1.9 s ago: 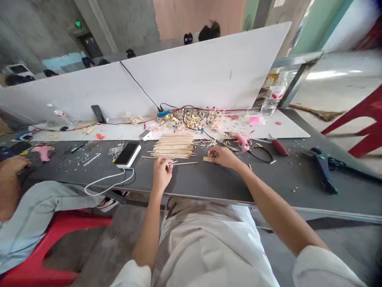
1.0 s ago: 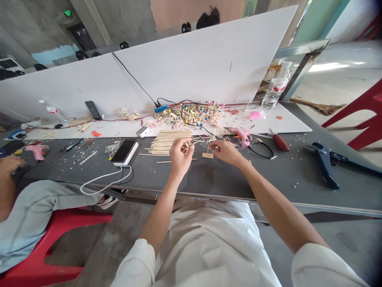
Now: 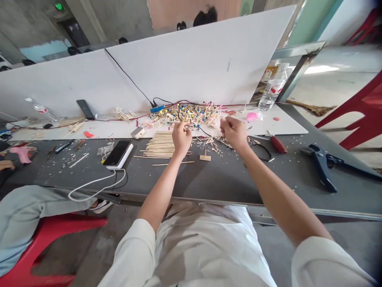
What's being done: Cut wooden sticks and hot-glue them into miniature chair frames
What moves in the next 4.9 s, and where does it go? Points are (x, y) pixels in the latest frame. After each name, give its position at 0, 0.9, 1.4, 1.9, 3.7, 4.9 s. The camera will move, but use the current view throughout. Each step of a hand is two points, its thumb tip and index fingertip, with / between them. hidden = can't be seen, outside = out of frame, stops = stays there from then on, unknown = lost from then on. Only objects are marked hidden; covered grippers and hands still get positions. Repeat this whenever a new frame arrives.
miniature wooden stick frame: (186, 128) (185, 135) (204, 141) (228, 170) (227, 170) (221, 171)
plastic bag of pink clay: (252, 116) (252, 116) (252, 116) (252, 116) (250, 109) (216, 140)
left hand: (187, 130)/(190, 125) (189, 133)/(190, 130) (210, 141)/(211, 139) (224, 166)/(236, 166) (228, 164)/(229, 168) (219, 148)/(217, 135)
right hand: (222, 119)/(220, 130) (248, 130)/(245, 128) (247, 126)/(244, 127) (279, 120)/(274, 119) (253, 108)/(255, 105) (219, 144)/(221, 133)

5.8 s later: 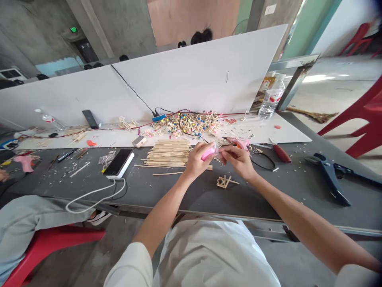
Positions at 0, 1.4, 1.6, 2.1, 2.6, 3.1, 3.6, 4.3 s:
plastic bag of pink clay: (209, 153) (212, 156) (211, 151) (213, 142) (214, 146) (214, 146) (213, 144) (214, 150)
left hand: (216, 155)/(215, 143) (215, 157)/(219, 149) (215, 154)/(212, 146) (217, 151)/(214, 155) (214, 153)/(211, 159) (213, 155)/(212, 159) (212, 154)/(210, 160) (220, 157)/(214, 146)
right hand: (222, 153)/(219, 153) (217, 154)/(218, 157) (219, 150)/(221, 156) (217, 146)/(218, 152) (216, 150)/(221, 156) stops

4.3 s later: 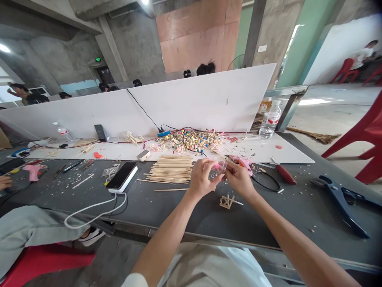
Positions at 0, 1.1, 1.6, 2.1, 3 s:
plastic bag of pink clay: (217, 167) (213, 170) (214, 171) (212, 173) (211, 174)
left hand: (223, 175)/(217, 164) (217, 169)/(216, 166) (216, 167)/(215, 167) (217, 170)/(216, 173) (215, 169)/(214, 172)

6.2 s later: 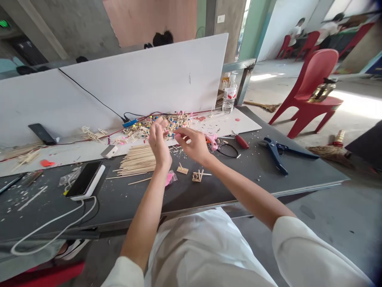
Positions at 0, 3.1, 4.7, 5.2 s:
right hand: (177, 137)/(173, 136) (163, 155)/(165, 131) (167, 149)/(167, 126) (162, 152)/(162, 131)

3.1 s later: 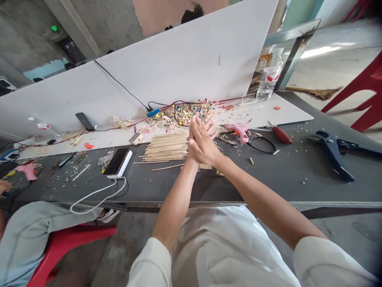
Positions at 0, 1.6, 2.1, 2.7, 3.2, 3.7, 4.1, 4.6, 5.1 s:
small pink clay ball: hidden hidden hidden (197, 143) (201, 137) (205, 130) (208, 123) (217, 118) (217, 118)
right hand: (188, 143)/(191, 118) (193, 137)/(194, 111) (187, 140)/(187, 118) (203, 124)/(195, 119) (193, 140)/(190, 138) (197, 133)/(197, 135) (208, 122)/(207, 126) (217, 115)/(215, 122) (217, 116)/(215, 120)

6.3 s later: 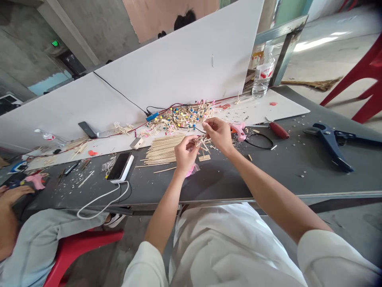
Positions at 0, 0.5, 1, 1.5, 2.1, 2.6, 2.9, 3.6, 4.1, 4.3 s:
miniature wooden stick frame: (202, 143) (196, 144) (195, 149) (195, 150) (196, 151) (197, 151) (197, 152) (196, 152) stops
small pink clay ball: (204, 124) (199, 131) (193, 138) stops
left hand: (203, 142)/(200, 138) (198, 143)/(192, 144) (196, 149)/(195, 146) (196, 149)/(194, 146) (198, 150)/(196, 146) (198, 151)/(196, 147) (198, 151)/(196, 147) (196, 148)/(193, 146) stops
right hand: (204, 121)/(205, 127) (197, 132)/(198, 130) (193, 140)/(192, 138) (193, 140)/(192, 140) (192, 138)/(193, 139) (193, 141)/(194, 140) (194, 142)/(193, 139) (191, 141)/(191, 142) (192, 136)/(194, 141) (193, 136)/(196, 141)

